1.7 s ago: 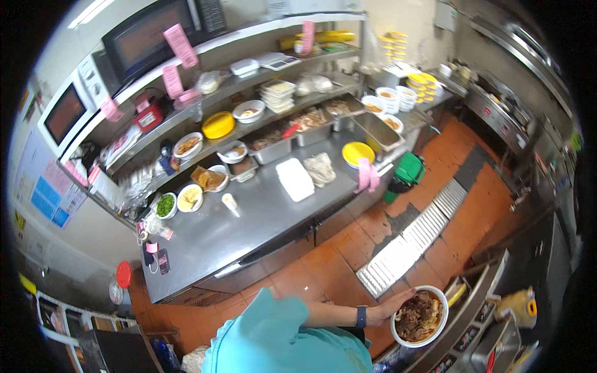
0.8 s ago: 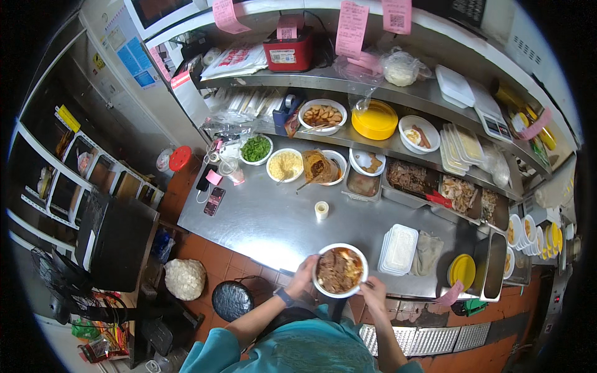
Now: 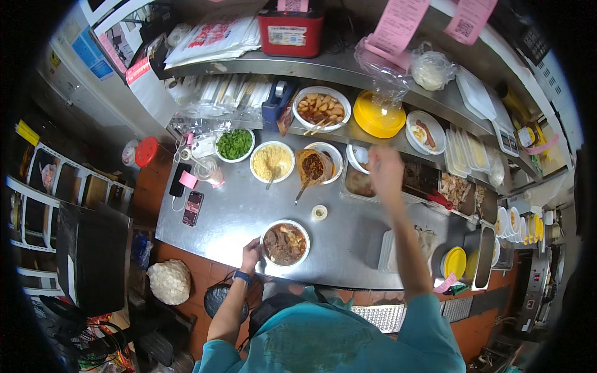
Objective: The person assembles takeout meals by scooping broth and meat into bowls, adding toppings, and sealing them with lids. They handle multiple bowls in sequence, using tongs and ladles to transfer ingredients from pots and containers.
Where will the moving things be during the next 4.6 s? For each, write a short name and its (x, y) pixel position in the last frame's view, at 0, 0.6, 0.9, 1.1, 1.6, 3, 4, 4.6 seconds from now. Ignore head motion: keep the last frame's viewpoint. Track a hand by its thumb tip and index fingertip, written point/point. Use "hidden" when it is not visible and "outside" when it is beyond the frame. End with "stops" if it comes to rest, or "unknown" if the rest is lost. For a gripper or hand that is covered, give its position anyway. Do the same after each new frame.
white bowl of beef and broth: (285, 243) (287, 242) (287, 242) (287, 242) (287, 242) (288, 251) (288, 250) (276, 262)
yellow round lid: (380, 111) (376, 112) (374, 112) (374, 111) (373, 112) (288, 245) (287, 241) (272, 258)
pink order ticket: (399, 23) (399, 23) (399, 23) (399, 23) (399, 23) (399, 23) (399, 23) (424, 20)
left hand: (260, 246)/(264, 238) (255, 247)/(260, 242) (254, 248)/(259, 245) (254, 246)/(259, 244) (250, 245)/(255, 242) (271, 240)/(272, 235) (281, 259)/(272, 248) (266, 266)/(263, 262)
right hand: (369, 161)/(369, 156) (388, 124)/(388, 123) (386, 126)/(385, 121) (383, 124)/(383, 123) (386, 126)/(384, 112) (311, 241)/(311, 238) (290, 262)/(293, 253) (421, 26)/(411, 21)

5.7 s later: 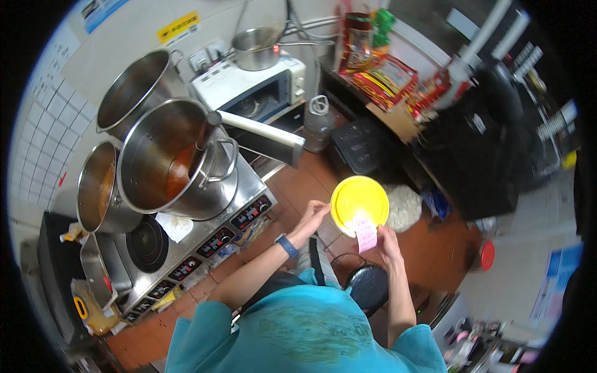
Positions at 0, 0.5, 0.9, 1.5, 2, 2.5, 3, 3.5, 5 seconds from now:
white bowl of beef and broth: (357, 213) (275, 120) hidden hidden hidden hidden hidden hidden hidden
yellow round lid: (360, 204) (273, 115) hidden hidden hidden hidden hidden hidden hidden
pink order ticket: (365, 231) (283, 125) (256, 121) hidden hidden hidden hidden hidden hidden
white microwave door: (261, 137) (258, 144) (264, 141) (269, 114) hidden hidden hidden hidden hidden
left hand: (333, 208)/(324, 205) (299, 169)/(286, 168) (315, 145)/(297, 146) (282, 217)/(272, 216) (285, 349)/(279, 351) outside outside outside outside
right hand: (378, 226)/(370, 224) (290, 118)/(287, 120) (294, 106)/(291, 108) (287, 94)/(286, 99) (254, 285)/(253, 282) outside unknown

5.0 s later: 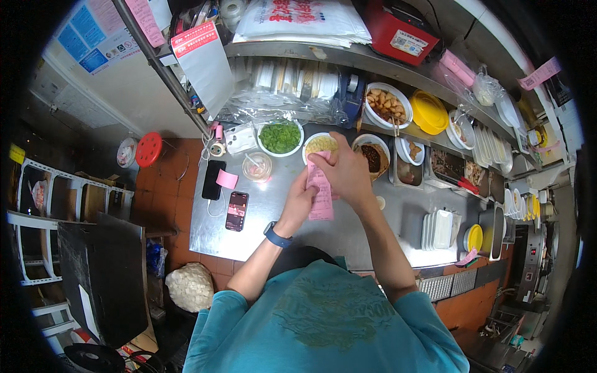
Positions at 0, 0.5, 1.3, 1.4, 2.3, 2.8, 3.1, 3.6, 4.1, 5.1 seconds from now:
long pink order ticket: (319, 189) (438, 126) (485, 77) (485, 77) (485, 77) (485, 77) (485, 77) (485, 77) (485, 77) hidden
white bowl with tofu pieces: (501, 227) (501, 227) (501, 227) (500, 226) (504, 207) (471, 228) (464, 222) (457, 216) (439, 212) (432, 200)
grey cleaning rag: (456, 228) (456, 228) (456, 228) (456, 228) (442, 218) (467, 249) (456, 249) (457, 235) stops
red-handled metal tongs: (462, 183) (462, 183) (462, 183) (462, 183) (462, 183) (462, 183) (462, 183) (462, 183) (440, 166) (481, 206)
left hand: (315, 192)/(322, 164) (345, 222)/(349, 196) (395, 240)/(392, 252) (403, 250)/(400, 262) (433, 233)/(438, 217) (465, 230)/(467, 226) (454, 229)/(456, 228) (458, 218)/(452, 210) (438, 217)/(429, 210) (425, 201)/(423, 196)
right hand: (317, 158)/(330, 145) (486, 65)/(469, 81) (510, 248)/(505, 250) (505, 234)/(502, 234) (506, 219)/(505, 218) (482, 236)/(481, 229) (477, 229)/(475, 224) (474, 199)/(479, 190) (440, 174)/(444, 174) (488, 218)/(487, 217)

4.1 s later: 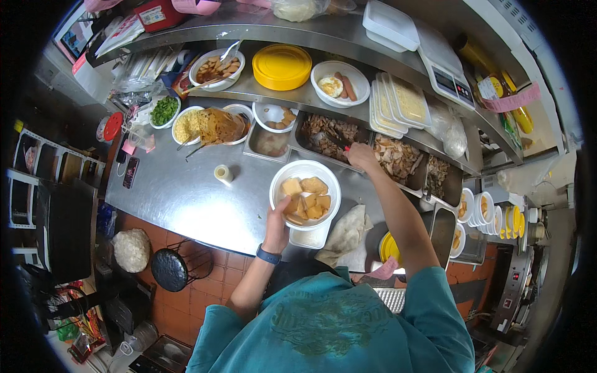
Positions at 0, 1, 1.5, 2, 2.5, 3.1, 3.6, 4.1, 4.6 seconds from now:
white bowl with tofu pieces: (305, 194) (313, 181) (292, 187) (292, 185) (295, 182) (267, 189) (271, 187) (273, 192) (275, 194)
red-handled metal tongs: (336, 140) (357, 188) (339, 144) (350, 159) (334, 160) (291, 120) (281, 159) (271, 148) (273, 138)
left hand: (287, 197)/(289, 189) (290, 178)/(298, 174) (271, 185)/(279, 181) (271, 184)/(279, 180) (272, 179)/(280, 176) (248, 190)/(252, 185) (251, 188)/(257, 183) (254, 192)/(258, 187) (256, 193)/(260, 188)
right hand: (341, 152)/(353, 154) (384, 213)/(390, 214) (349, 150)/(364, 161) (369, 172)/(372, 184) (359, 181)/(363, 186) (307, 134)/(310, 129) (313, 180)/(313, 171) (293, 168)/(295, 147) (282, 159)/(283, 156)

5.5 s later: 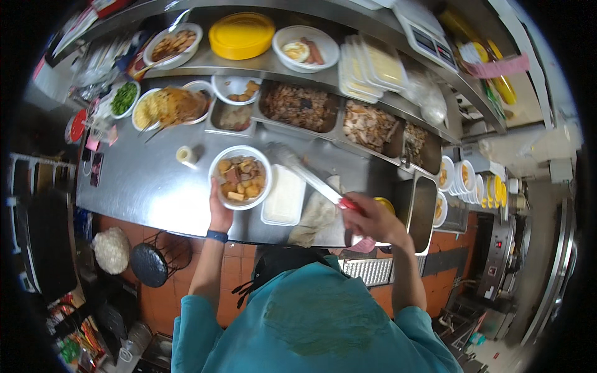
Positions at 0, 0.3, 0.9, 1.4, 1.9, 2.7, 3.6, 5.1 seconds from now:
white bowl with tofu pieces: (240, 177) (243, 182) (334, 184) (341, 179) (347, 170) (349, 178) (332, 199) (400, 179)
red-handled metal tongs: (315, 181) (395, 151) (366, 140) (364, 133) (401, 160) (377, 199) (372, 147) (372, 147)
long steel ladle: hidden hidden hidden hidden hidden hidden (421, 156) (440, 204)
left hand: (213, 179)/(226, 170) (212, 186)/(224, 173) (311, 178)/(321, 173) (322, 172)/(330, 169) (326, 160)/(338, 160) (324, 164)/(336, 165) (308, 190)/(322, 187) (385, 167)/(391, 166)
right hand: (348, 214)/(344, 210) (405, 168)/(413, 167) (372, 150)/(381, 147) (368, 145)/(375, 147) (411, 177)/(411, 187) (387, 223)/(393, 219) (424, 165)/(423, 167) (457, 250)/(454, 241)

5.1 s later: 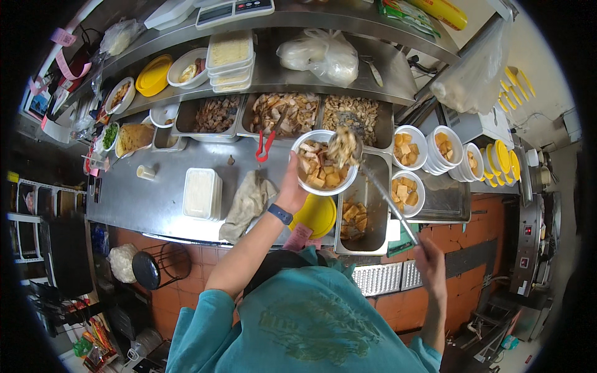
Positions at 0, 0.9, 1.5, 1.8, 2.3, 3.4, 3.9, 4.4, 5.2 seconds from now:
white bowl with tofu pieces: (324, 162) (327, 162) (325, 163) (302, 193) (192, 308) outside outside outside outside
long steel ladle: (375, 183) (373, 183) (388, 179) (370, 148) hidden hidden hidden hidden hidden
left hand: (292, 151)/(312, 151) (295, 150)/(316, 147) (294, 152)/(312, 150) (264, 184)/(283, 179) (186, 327)/(186, 310) outside outside outside outside
right hand: (417, 245)/(414, 233) (418, 247)/(418, 230) (429, 239)/(419, 232) (391, 168)/(381, 166) (243, 196)/(237, 196) outside outside outside outside

